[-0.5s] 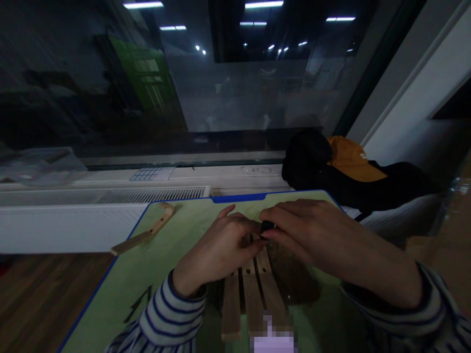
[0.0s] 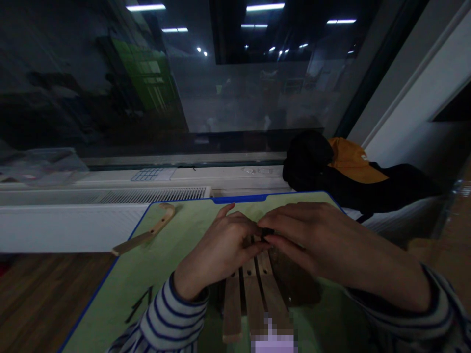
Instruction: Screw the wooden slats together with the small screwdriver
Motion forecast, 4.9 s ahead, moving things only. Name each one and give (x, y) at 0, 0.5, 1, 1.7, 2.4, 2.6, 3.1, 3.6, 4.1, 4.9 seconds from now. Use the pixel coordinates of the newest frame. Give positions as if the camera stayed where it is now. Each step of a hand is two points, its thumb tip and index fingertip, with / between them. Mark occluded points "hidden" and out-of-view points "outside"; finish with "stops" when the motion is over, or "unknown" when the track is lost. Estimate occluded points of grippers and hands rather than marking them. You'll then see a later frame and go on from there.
left hand: (266, 246)/(261, 246) (267, 247)/(264, 247) (268, 246)/(264, 249) (269, 246)/(264, 250) (268, 248)/(261, 244) (265, 246)/(261, 246) (265, 246)/(264, 247) (261, 245)/(261, 248) (260, 248)/(263, 246) (256, 235)/(267, 235)
right hand: (270, 240)/(259, 232) (271, 241)/(268, 234) (275, 239)/(267, 234) (273, 243)/(264, 238) (268, 240)/(263, 230) (272, 240)/(259, 229) (268, 236)/(270, 228) (271, 235)/(263, 233) (270, 238)/(271, 235) (272, 235)/(269, 233)

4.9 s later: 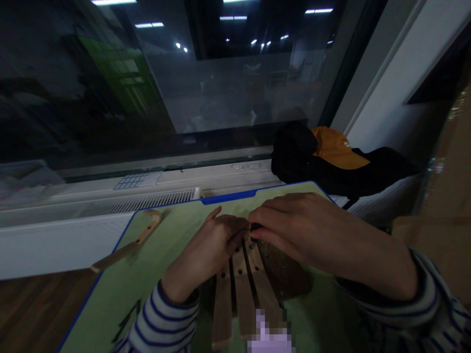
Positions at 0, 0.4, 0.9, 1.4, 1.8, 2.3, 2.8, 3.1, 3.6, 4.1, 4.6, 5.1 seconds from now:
left hand: (245, 233)/(257, 231) (245, 233)/(257, 232) (246, 232)/(256, 234) (248, 230)/(256, 234) (244, 232)/(256, 235) (261, 244)/(255, 238) (259, 241)/(252, 242) (259, 240)/(253, 241) (253, 241)/(247, 250) (253, 237)/(250, 242) (251, 241)/(252, 246) (254, 239)/(253, 241)

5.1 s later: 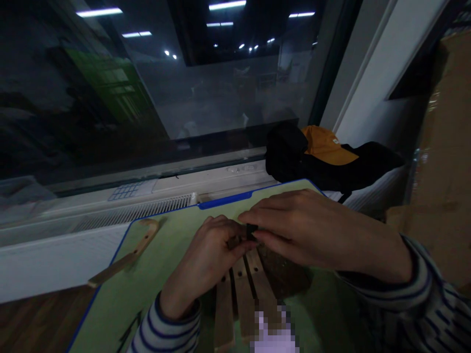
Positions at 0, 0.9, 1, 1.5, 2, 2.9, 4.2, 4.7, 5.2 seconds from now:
left hand: (252, 241)/(251, 242) (255, 242)/(255, 240) (254, 242)/(256, 240) (256, 242)/(252, 239) (253, 241)/(255, 244) (251, 240)/(256, 248) (253, 242)/(254, 243) (251, 244)/(250, 243) (244, 232)/(254, 232)
right hand: (258, 235)/(244, 229) (260, 233)/(248, 229) (261, 231)/(253, 232) (256, 233)/(249, 224) (260, 232)/(255, 226) (258, 237)/(258, 232) (258, 240)/(253, 234) (262, 241)/(252, 240) (262, 239)/(247, 235)

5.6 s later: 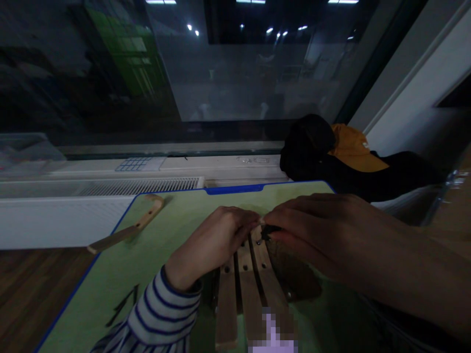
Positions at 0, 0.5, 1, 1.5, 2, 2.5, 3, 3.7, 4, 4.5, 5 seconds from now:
left hand: (258, 225)/(262, 235) (258, 224)/(265, 235) (254, 225)/(267, 231) (257, 224)/(267, 230) (257, 226)/(269, 229) (257, 226)/(270, 227) (254, 230)/(256, 236) (267, 236)/(262, 242) (268, 237)/(259, 239) (267, 237)/(266, 239) (268, 236)/(266, 236)
right hand: (282, 239)/(273, 234) (279, 235)/(271, 231) (283, 239)/(254, 234) (287, 237)/(273, 234) (280, 243)/(264, 234) (278, 237)/(267, 232) (276, 235)/(266, 231) (274, 231)/(261, 214) (281, 232)/(262, 227) stops

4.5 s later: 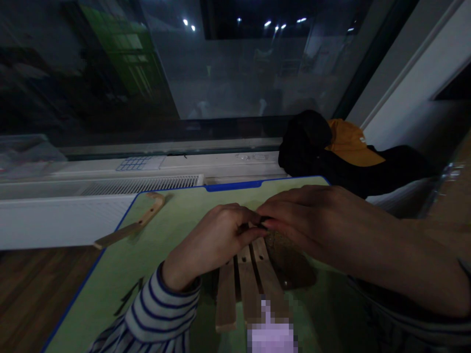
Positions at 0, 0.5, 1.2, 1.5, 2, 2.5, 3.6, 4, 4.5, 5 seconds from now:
left hand: (264, 230)/(263, 231) (264, 229)/(263, 229) (265, 230)/(262, 232) (264, 229)/(258, 232) (263, 230)/(260, 234) (264, 230)/(257, 234) (264, 230)/(259, 233) (257, 231)/(261, 227) (249, 216)/(254, 222) (253, 217)/(248, 229)
right hand: (276, 225)/(259, 222) (274, 226)/(262, 222) (277, 224)/(264, 223) (274, 225)/(262, 223) (274, 229)/(264, 225) (273, 226)/(265, 224) (279, 226)/(269, 225) (277, 226)/(269, 226) (275, 223)/(265, 222) (274, 227)/(263, 221)

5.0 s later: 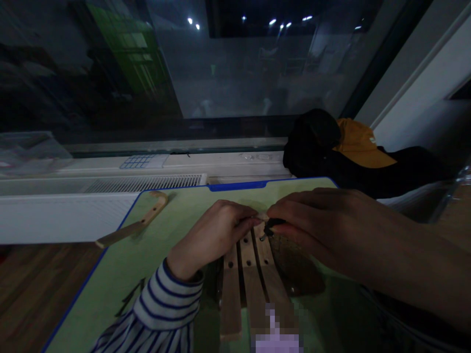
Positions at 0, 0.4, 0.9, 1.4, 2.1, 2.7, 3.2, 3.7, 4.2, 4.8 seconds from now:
left hand: (258, 220)/(253, 231) (258, 220)/(250, 232) (258, 221)/(252, 232) (257, 220)/(251, 232) (255, 227)/(268, 226) (273, 234)/(267, 237) (269, 235)/(268, 240) (272, 234)/(265, 235) stops

